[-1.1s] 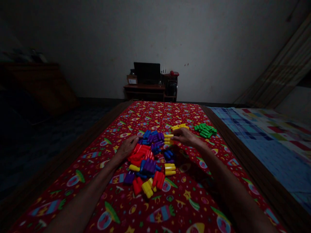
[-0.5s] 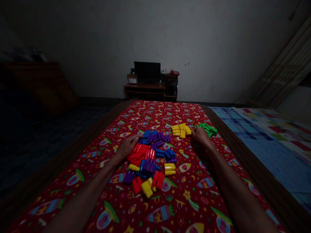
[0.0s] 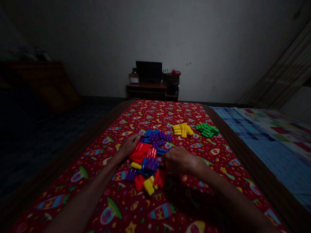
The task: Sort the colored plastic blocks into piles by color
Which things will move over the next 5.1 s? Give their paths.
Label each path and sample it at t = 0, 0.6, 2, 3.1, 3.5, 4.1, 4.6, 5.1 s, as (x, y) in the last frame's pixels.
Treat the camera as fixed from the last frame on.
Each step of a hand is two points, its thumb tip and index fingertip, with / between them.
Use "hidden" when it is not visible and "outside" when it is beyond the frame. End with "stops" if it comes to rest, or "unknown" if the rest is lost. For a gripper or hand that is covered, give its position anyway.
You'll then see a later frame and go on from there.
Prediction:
yellow plastic block: (149, 186) (149, 186) hidden (180, 124) (184, 127) hidden hidden hidden
yellow plastic block: (136, 166) (136, 166) (136, 166) (136, 166) (136, 166) (136, 166) (137, 159) (175, 121)
purple plastic block: (151, 164) (151, 164) (156, 158) (161, 157) stops
right hand: (167, 166)/(168, 165) (167, 162)/(167, 163) (148, 192)/(143, 186) (179, 126)/(180, 125) (184, 128)/(185, 128) (146, 160)/(148, 159) (143, 164)/(141, 162) (176, 123)/(174, 123)

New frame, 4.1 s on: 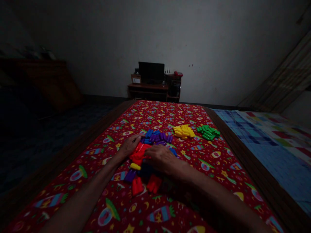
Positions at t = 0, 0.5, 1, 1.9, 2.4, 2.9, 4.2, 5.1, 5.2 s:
yellow plastic block: (136, 166) (137, 160) (176, 123) hidden hidden hidden hidden hidden hidden
right hand: (146, 161)/(148, 160) (143, 165)/(141, 163) (177, 125)/(175, 125) (163, 140)/(162, 135) (160, 139)/(158, 136) (158, 145)/(157, 135) (176, 158)/(175, 158) (190, 150)/(187, 149) (177, 163)/(176, 158)

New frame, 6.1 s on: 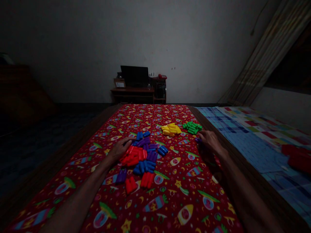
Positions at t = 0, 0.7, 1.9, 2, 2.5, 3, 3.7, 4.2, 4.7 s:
purple plastic block: (152, 157) (152, 157) (152, 157) (152, 157) (152, 157) (152, 157) (173, 146) (188, 140) hidden
purple plastic block: (151, 148) (156, 144) hidden hidden hidden hidden hidden hidden hidden
purple plastic block: (144, 142) (144, 142) (142, 143) (142, 142) (201, 134) (203, 141) hidden hidden hidden
right hand: (198, 135)/(196, 137) (159, 146)/(155, 144) (147, 144)/(145, 141) (148, 144)/(147, 140) (199, 137)/(199, 131) (206, 146)/(205, 142) (157, 159)/(151, 155) (190, 142)/(185, 141) (192, 137)/(188, 137)

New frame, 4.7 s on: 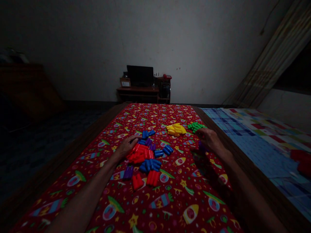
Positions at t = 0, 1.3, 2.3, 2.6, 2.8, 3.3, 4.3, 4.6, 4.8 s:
purple plastic block: (149, 142) (205, 141) hidden hidden hidden hidden hidden hidden hidden
purple plastic block: hidden (138, 141) (174, 143) (205, 138) hidden hidden hidden hidden hidden
purple plastic block: hidden hidden (130, 145) (130, 145) (131, 143) (143, 134) (203, 142) hidden hidden
left hand: (139, 139)/(142, 139) (136, 139)/(140, 137) (161, 142)/(163, 142) (132, 140)/(132, 140) (131, 145)/(131, 144) (142, 138)/(143, 132) (128, 148)/(130, 145) (128, 146)/(129, 144) (131, 138)/(133, 135)
right hand: (198, 137)/(194, 137) (209, 143)/(205, 135) (177, 146)/(173, 143) (206, 135)/(205, 138) (211, 140)/(216, 145) (201, 133)/(200, 138) (207, 139)/(212, 144) (210, 135)/(212, 139) (199, 133)/(199, 138)

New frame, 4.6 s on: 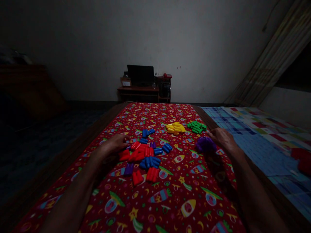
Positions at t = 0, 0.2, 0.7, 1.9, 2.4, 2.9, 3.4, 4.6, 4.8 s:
purple plastic block: (129, 169) (129, 169) (129, 169) (129, 169) hidden hidden hidden (131, 167) (133, 164)
purple plastic block: hidden (130, 140) (174, 139) hidden hidden hidden hidden hidden hidden
purple plastic block: (153, 146) (153, 146) (153, 146) (153, 146) (158, 147) (165, 149) (201, 137) hidden hidden
left hand: (128, 144)/(129, 142) (131, 137)/(132, 133) (163, 146)/(166, 144) (132, 144)/(136, 142) (155, 147)/(158, 147) (166, 148)/(167, 142) (154, 137)/(158, 137) (132, 173)/(136, 160) (135, 169)/(138, 156)
right hand: (208, 133)/(211, 138) (197, 132)/(197, 136) (179, 142)/(175, 138) (196, 138)/(197, 143) (187, 137)/(185, 141) (167, 150)/(164, 152) (205, 134)/(203, 135) (157, 172)/(151, 168) (155, 172)/(149, 167)

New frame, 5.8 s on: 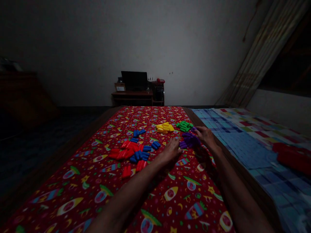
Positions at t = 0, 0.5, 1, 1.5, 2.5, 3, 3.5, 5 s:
blue plastic block: (155, 145) (155, 145) (155, 145) (154, 144) (151, 142) (157, 143) (162, 143) (162, 143)
blue plastic block: (147, 148) (147, 148) (147, 148) (147, 148) (147, 148) (147, 148) hidden (154, 144)
red plastic block: (114, 153) (114, 153) (114, 153) (114, 153) (123, 157) (117, 165) (109, 175) hidden
left hand: (182, 150)/(183, 140) (182, 148)/(182, 142) (183, 139)/(186, 134) (175, 138)/(178, 132) (142, 131)/(144, 131) (143, 154)/(147, 153) (127, 145)/(131, 143) (137, 146)/(138, 146)
right hand: (196, 130)/(194, 129) (197, 130)/(196, 130) (194, 129)/(193, 129) (192, 133)/(191, 132) (152, 152)/(147, 144) (159, 147)/(155, 137) (148, 153)/(142, 144) (153, 144)/(152, 146)

